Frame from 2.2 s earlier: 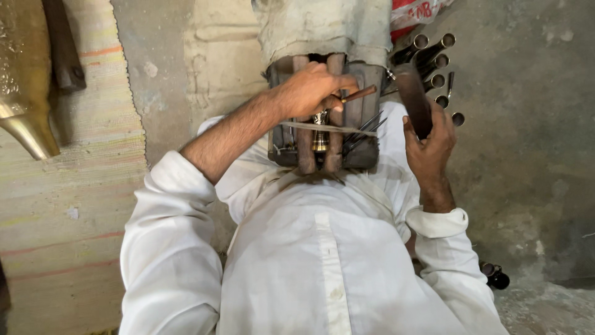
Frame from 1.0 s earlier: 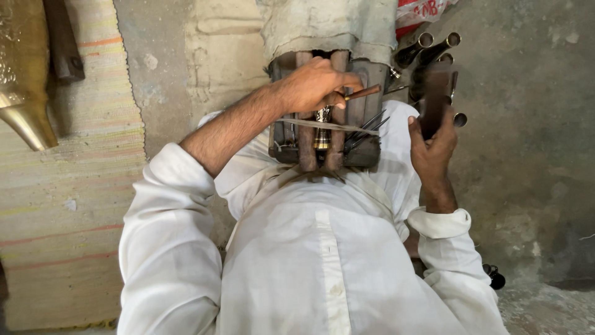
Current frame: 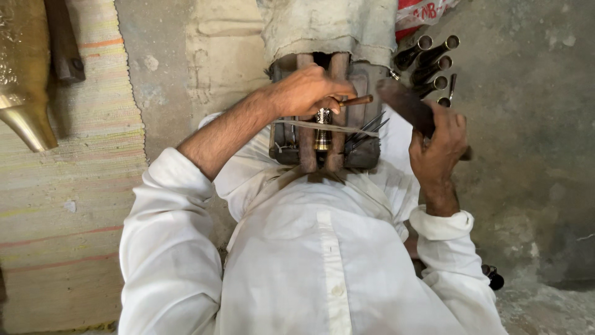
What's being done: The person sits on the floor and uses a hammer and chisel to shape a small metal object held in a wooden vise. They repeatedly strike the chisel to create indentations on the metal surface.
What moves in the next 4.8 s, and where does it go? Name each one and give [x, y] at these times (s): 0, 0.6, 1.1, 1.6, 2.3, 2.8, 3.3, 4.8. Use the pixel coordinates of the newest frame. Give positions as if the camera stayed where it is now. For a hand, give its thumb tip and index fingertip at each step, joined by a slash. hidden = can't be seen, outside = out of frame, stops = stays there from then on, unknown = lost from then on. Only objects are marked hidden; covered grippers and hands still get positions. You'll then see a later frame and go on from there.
dark wooden mallet bar: [421, 116] [386, 92] [343, 72] [367, 65] [398, 64] [410, 44] [429, 25] [432, 21]
thin engraving chisel: [351, 101] [322, 93] [309, 93] stops
small engraved black and brass vase: [323, 119] [323, 119] [324, 109] [329, 109] stops
left hand: [338, 111]/[349, 96] [331, 106]/[319, 89] [324, 100]/[311, 83] [330, 105]/[313, 90] [327, 104]/[311, 92] [328, 102]/[313, 89] [328, 101]/[313, 86] [326, 102]/[309, 89]
right hand: [416, 124]/[432, 105] [366, 109]/[369, 82] [302, 85]/[327, 70] [354, 88]/[359, 63] [385, 80]/[380, 59] [390, 58]/[377, 37] [403, 37]/[388, 23] [394, 34]/[390, 25]

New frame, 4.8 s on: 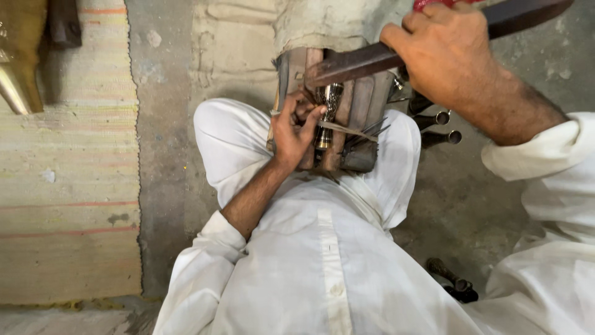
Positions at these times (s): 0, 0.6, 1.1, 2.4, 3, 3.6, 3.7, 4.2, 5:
dark wooden mallet bar: [437, 39] [409, 33] [347, 76] [382, 98] [392, 97] [422, 73] [425, 89] [429, 92] [436, 103]
thin engraving chisel: [312, 97] [313, 96] [310, 97] [339, 89] [333, 86] [341, 93] [341, 93] [341, 95] [335, 92]
left hand: [325, 105]/[310, 89] [325, 104]/[311, 91] [322, 113]/[314, 95] [337, 107]/[341, 79] [331, 103]/[332, 77] [336, 107]/[341, 83] [336, 107]/[341, 82] [335, 110]/[342, 85] [333, 104]/[339, 80]
right hand: [400, 46]/[397, 37] [375, 36]/[372, 29] [314, 89]/[336, 73] [366, 118]/[364, 102] [380, 120]/[388, 101] [403, 94]/[418, 80] [414, 92]/[421, 79] [420, 98]/[425, 82] [422, 113]/[426, 96]

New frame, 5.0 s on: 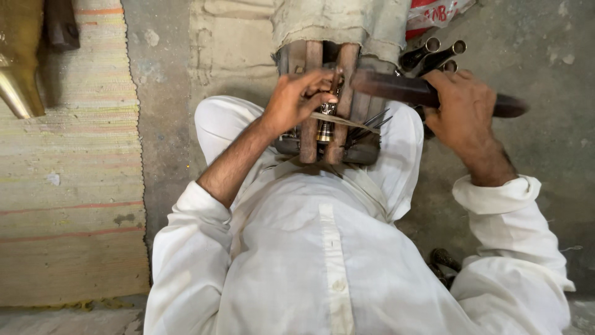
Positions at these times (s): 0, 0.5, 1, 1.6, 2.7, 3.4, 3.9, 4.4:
dark wooden mallet bar: [437, 94] [443, 64] [435, 87] [439, 95] [384, 97] [396, 95] [444, 64] [443, 54]
thin engraving chisel: [335, 86] [349, 94] [347, 92] [350, 98] [314, 62] [354, 57] stops
left hand: [332, 98]/[338, 73] [340, 107]/[347, 85] [337, 103]/[348, 84] [331, 104]/[347, 90] [320, 79]/[316, 54] [351, 77]/[350, 52] [349, 76]/[351, 53] [346, 75]/[349, 54]
right hand: [423, 104]/[426, 87] [416, 88]/[428, 73] [429, 91]/[437, 74] [437, 100]/[442, 85] [362, 114]/[367, 100] [374, 111]/[378, 97] [438, 76]/[445, 56] [436, 70]/[446, 53]

